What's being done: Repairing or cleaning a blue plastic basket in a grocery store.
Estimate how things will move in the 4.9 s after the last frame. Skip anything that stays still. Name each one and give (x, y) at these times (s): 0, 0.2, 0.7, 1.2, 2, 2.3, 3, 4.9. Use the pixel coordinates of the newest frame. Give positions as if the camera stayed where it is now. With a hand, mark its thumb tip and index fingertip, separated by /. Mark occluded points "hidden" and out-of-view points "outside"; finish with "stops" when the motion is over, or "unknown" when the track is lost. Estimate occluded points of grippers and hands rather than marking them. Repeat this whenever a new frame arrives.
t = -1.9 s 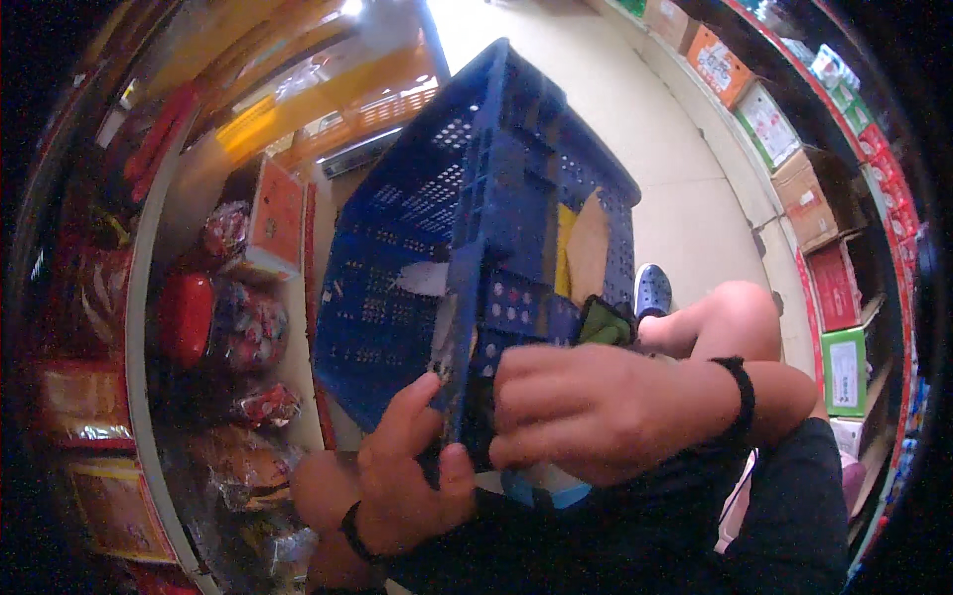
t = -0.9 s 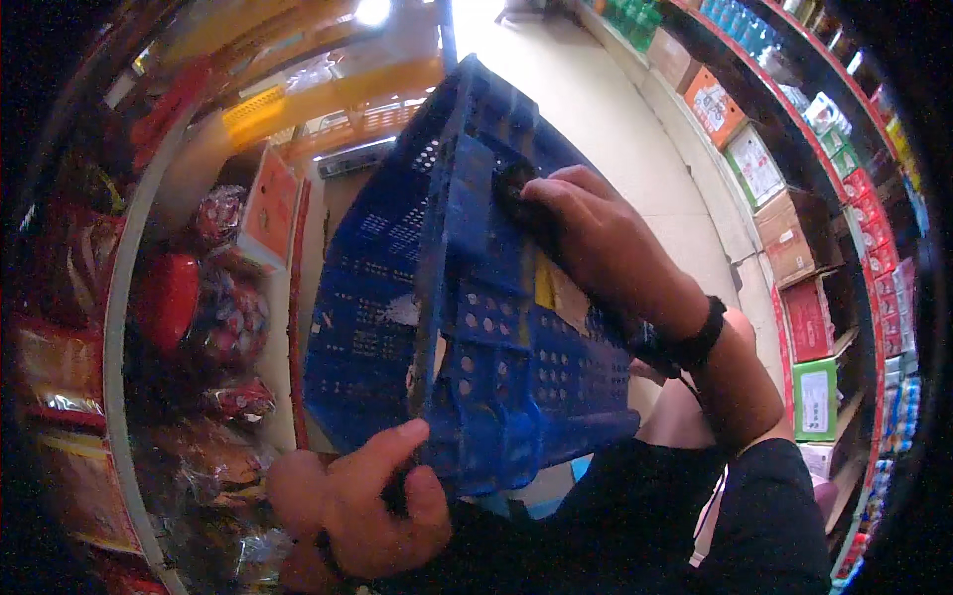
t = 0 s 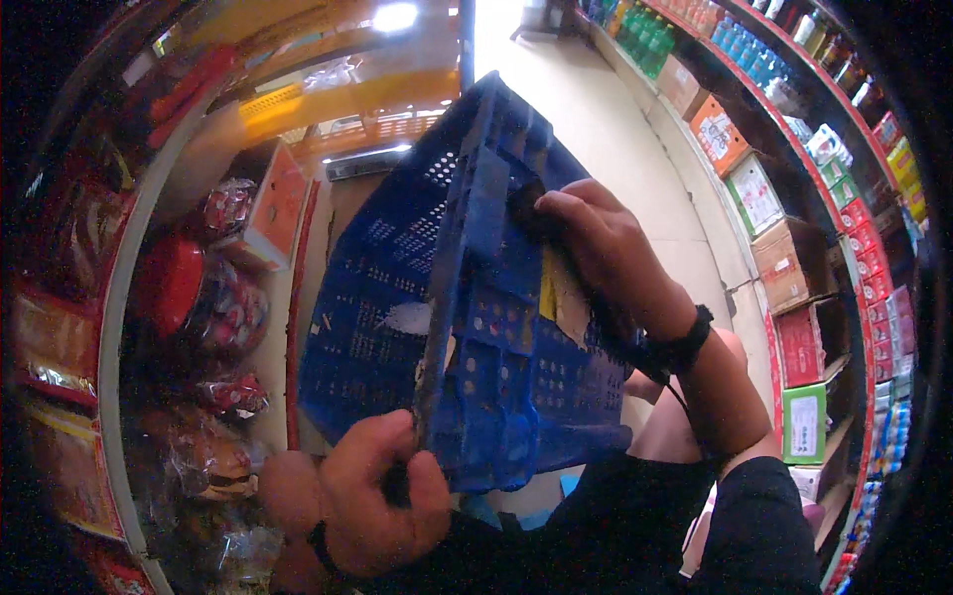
blue plastic basket: (462, 297) (448, 294) (456, 305) (445, 295) (454, 296) (449, 287) (442, 295) (478, 318)
green and gray cleaning cloth: (539, 220) (520, 247) (562, 292) (514, 304) (549, 325) (547, 305) (562, 372) (621, 301)
left hand: (428, 456)/(382, 408) (407, 441)/(355, 393) (418, 442)/(372, 390) (404, 432)/(348, 382) (421, 435)/(380, 390) (440, 446)/(404, 405) (465, 436)/(421, 390) (319, 462)/(316, 452)
right hand: (562, 225)/(548, 202) (545, 260)/(535, 233) (566, 289)/(545, 235) (556, 312)/(536, 293) (568, 323)/(539, 269) (581, 296)/(566, 261) (577, 365)/(552, 353) (617, 221)/(595, 194)

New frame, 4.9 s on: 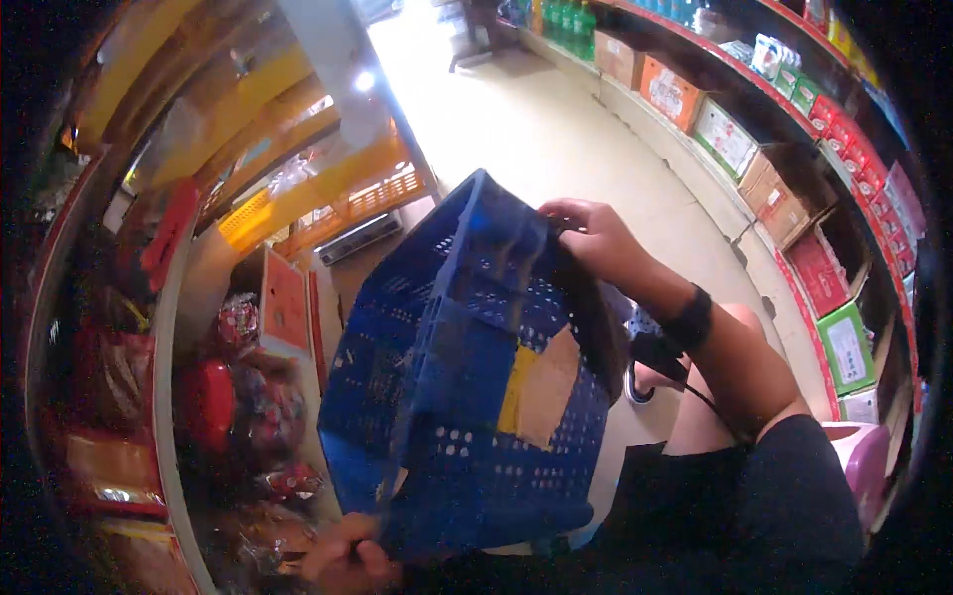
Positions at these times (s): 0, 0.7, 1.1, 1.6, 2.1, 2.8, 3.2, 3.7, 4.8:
blue plastic basket: (465, 372) (450, 384) (445, 401) (442, 412) (443, 418) (449, 416) (452, 405) (455, 404) (462, 394)
green and gray cleaning cloth: (596, 312) (597, 301) (609, 380) (608, 386) (611, 403) (613, 410) (616, 415) (616, 361) (626, 353)
left hand: (358, 526)/(355, 518) (247, 477)/(270, 468) (265, 497)/(291, 489) (272, 508)/(305, 496) (259, 501)/(287, 493) (259, 500)/(286, 493) (261, 505)/(287, 500) (255, 497)/(283, 490) (268, 502)/(296, 494)
right hand: (565, 238)/(538, 219) (583, 236)/(566, 202) (555, 301)/(521, 298) (543, 300)/(524, 288) (557, 314)/(525, 318) (554, 329)/(538, 319) (561, 330)/(533, 337) (610, 298)/(589, 301) (594, 267)/(585, 260)

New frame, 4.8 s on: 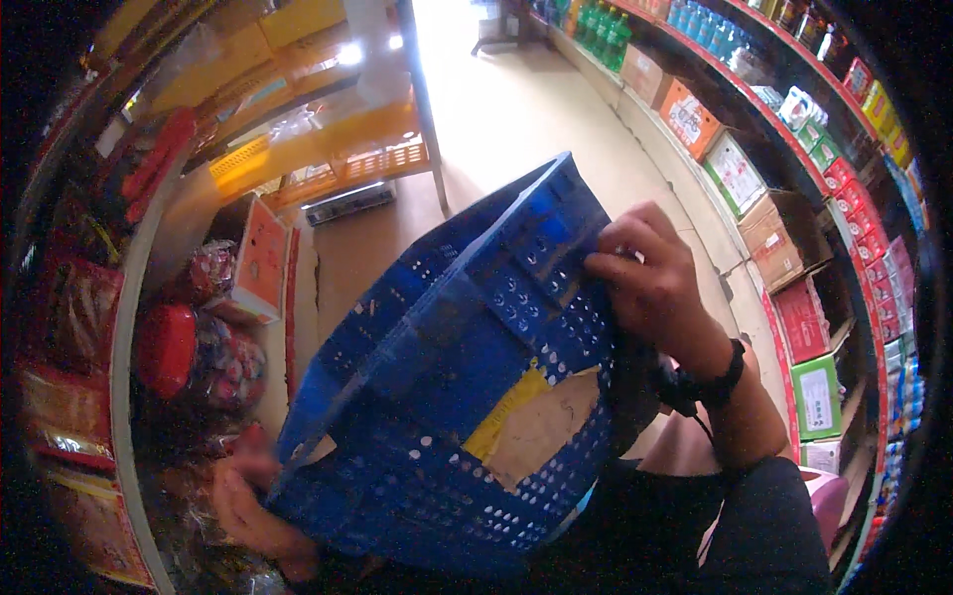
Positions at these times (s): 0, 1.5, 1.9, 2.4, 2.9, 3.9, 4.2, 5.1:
blue plastic basket: (450, 379) (450, 383) (453, 384) (450, 386) (443, 376) (443, 381) (449, 376) (450, 359)
green and gray cleaning cloth: (631, 364) (632, 381) (633, 399) (629, 399) (621, 395) (620, 402) (623, 402) (659, 289)
left hand: (227, 472)/(257, 464) (221, 467)/(253, 459) (224, 470)/(256, 458) (220, 464)/(251, 457) (214, 457)/(246, 450) (221, 463)/(254, 454) (227, 458)/(253, 451) (242, 475)/(262, 458)
right hand: (614, 272)/(608, 263) (618, 286)/(606, 268) (611, 306)/(611, 297) (588, 309)/(582, 300) (570, 299)/(571, 288) (587, 336)/(572, 317) (593, 326)/(571, 302) (713, 158)/(713, 143)

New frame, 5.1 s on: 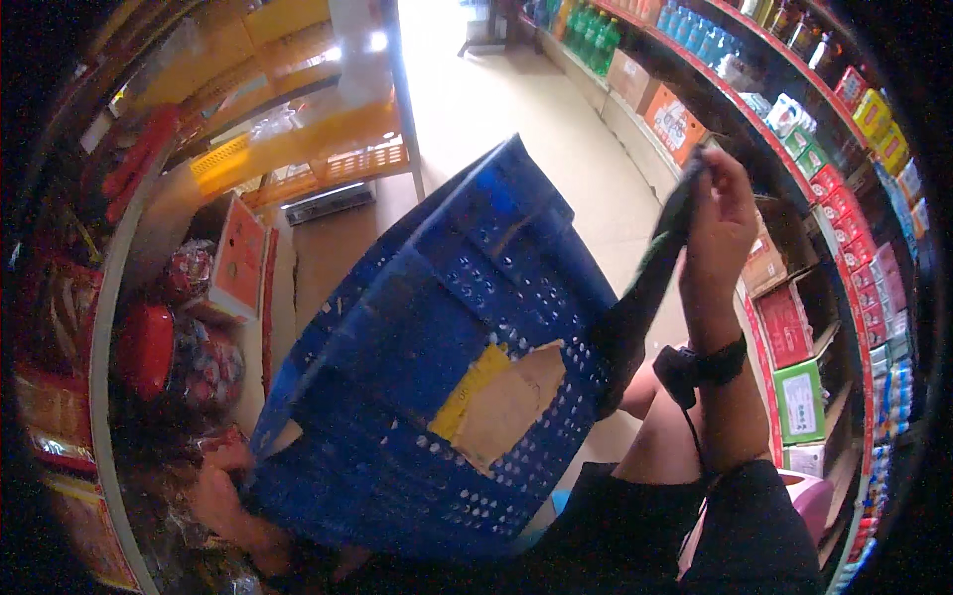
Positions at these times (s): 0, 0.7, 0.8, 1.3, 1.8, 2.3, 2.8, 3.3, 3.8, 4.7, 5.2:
blue plastic basket: (429, 364) (432, 392) (431, 390) (430, 389) (436, 386) (435, 376) (441, 375) (432, 356) (466, 346) (466, 341) (443, 342)
green and gray cleaning cloth: (640, 297) (629, 336) (629, 340) (615, 367) (615, 389) (613, 407) (615, 401) (618, 426) hidden hidden (618, 364)
left hand: (223, 475)/(243, 458) (252, 479)/(281, 473) (259, 480)/(286, 468) (263, 483)/(292, 473) (254, 485)/(284, 478) (282, 500)/(277, 477) (273, 472)/(291, 472) (258, 442)/(279, 447) (273, 387)/(291, 399) (274, 401)/(294, 412) (259, 399)/(275, 411)
right hand: (699, 167)/(700, 152) (604, 232)/(605, 220) (602, 235)/(605, 227) (593, 271)/(593, 254) (569, 295)/(570, 290) (541, 283)/(548, 277) (534, 282)/(539, 276) (529, 343)/(516, 309) (523, 304)/(514, 288) (519, 315)/(518, 305) (609, 236)/(605, 224)

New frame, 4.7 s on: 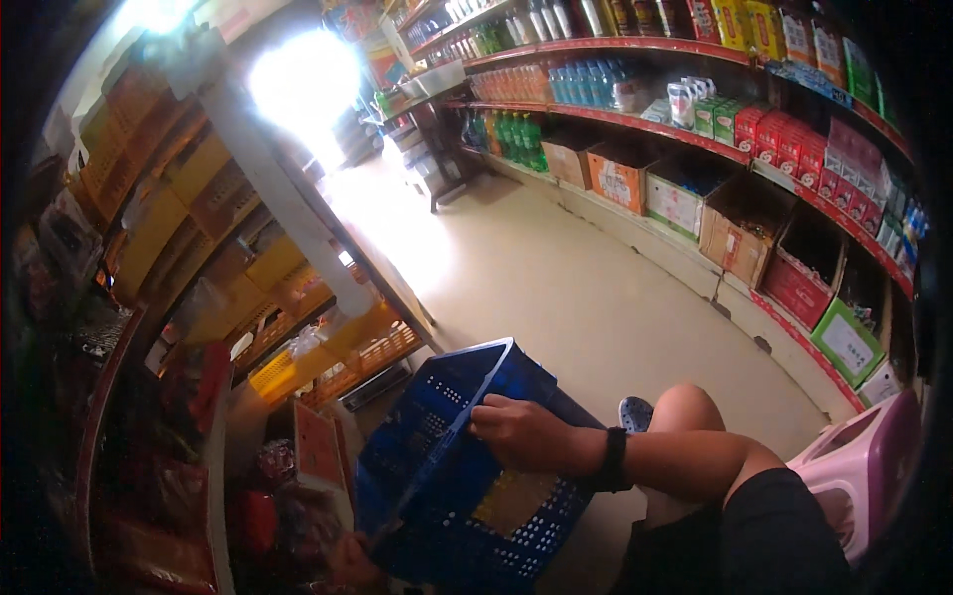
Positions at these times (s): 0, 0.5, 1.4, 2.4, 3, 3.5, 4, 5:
blue plastic basket: (474, 464) (458, 470) (452, 480) (444, 482) (448, 474) (459, 473) (457, 477) (465, 470)
green and gray cleaning cloth: hidden (561, 447) (556, 453) (552, 463) (562, 450) (570, 396) stops
right hand: (484, 438)/(482, 432) (518, 362)/(510, 356) (514, 374)/(507, 365) (512, 399)/(500, 393) (527, 397)/(509, 397) (553, 309)/(542, 300) (545, 360)/(534, 355) (568, 362)/(551, 364)

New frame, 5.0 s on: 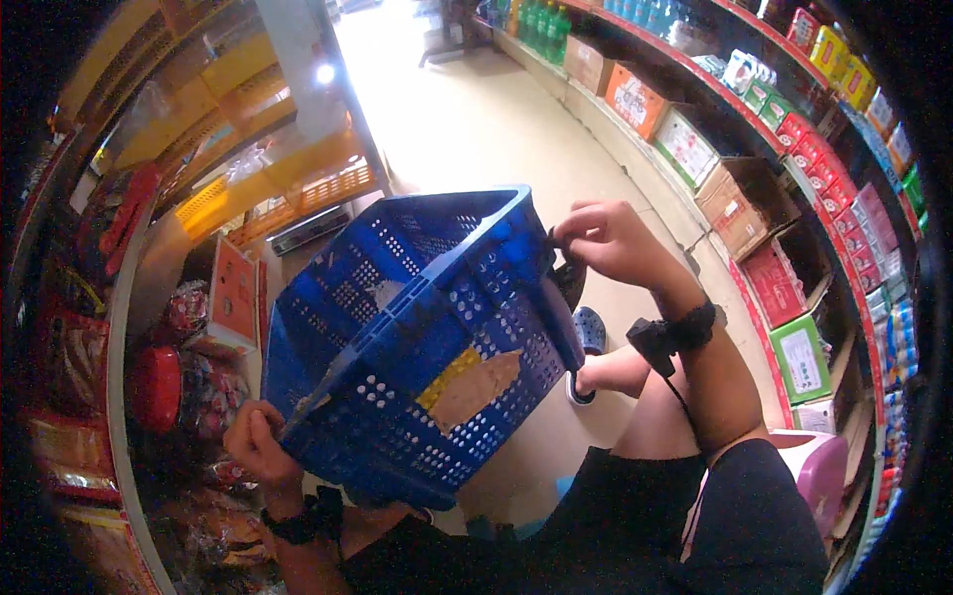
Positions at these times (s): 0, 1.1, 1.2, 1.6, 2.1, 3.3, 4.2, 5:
blue plastic basket: (417, 345) (415, 342) (416, 341) (420, 336) (418, 346) (369, 355) (403, 328) (380, 350)
green and gray cleaning cloth: (566, 280) (525, 276) (527, 275) hidden hidden (465, 300) (538, 394) (485, 369)
left hand: (253, 408)/(273, 419) (267, 409)/(286, 420) (269, 410)/(288, 421) (279, 409)/(296, 422) (272, 433)/(288, 438) (378, 400)/(347, 389) (432, 468)/(408, 450) (411, 464)/(405, 429)
right hand: (576, 242)/(556, 238) (536, 284)/(538, 284) (537, 284)/(538, 283) (563, 298)/(562, 297) (547, 254)/(540, 249) (455, 305)/(444, 295) (493, 370)/(482, 369) (445, 450)/(419, 454)

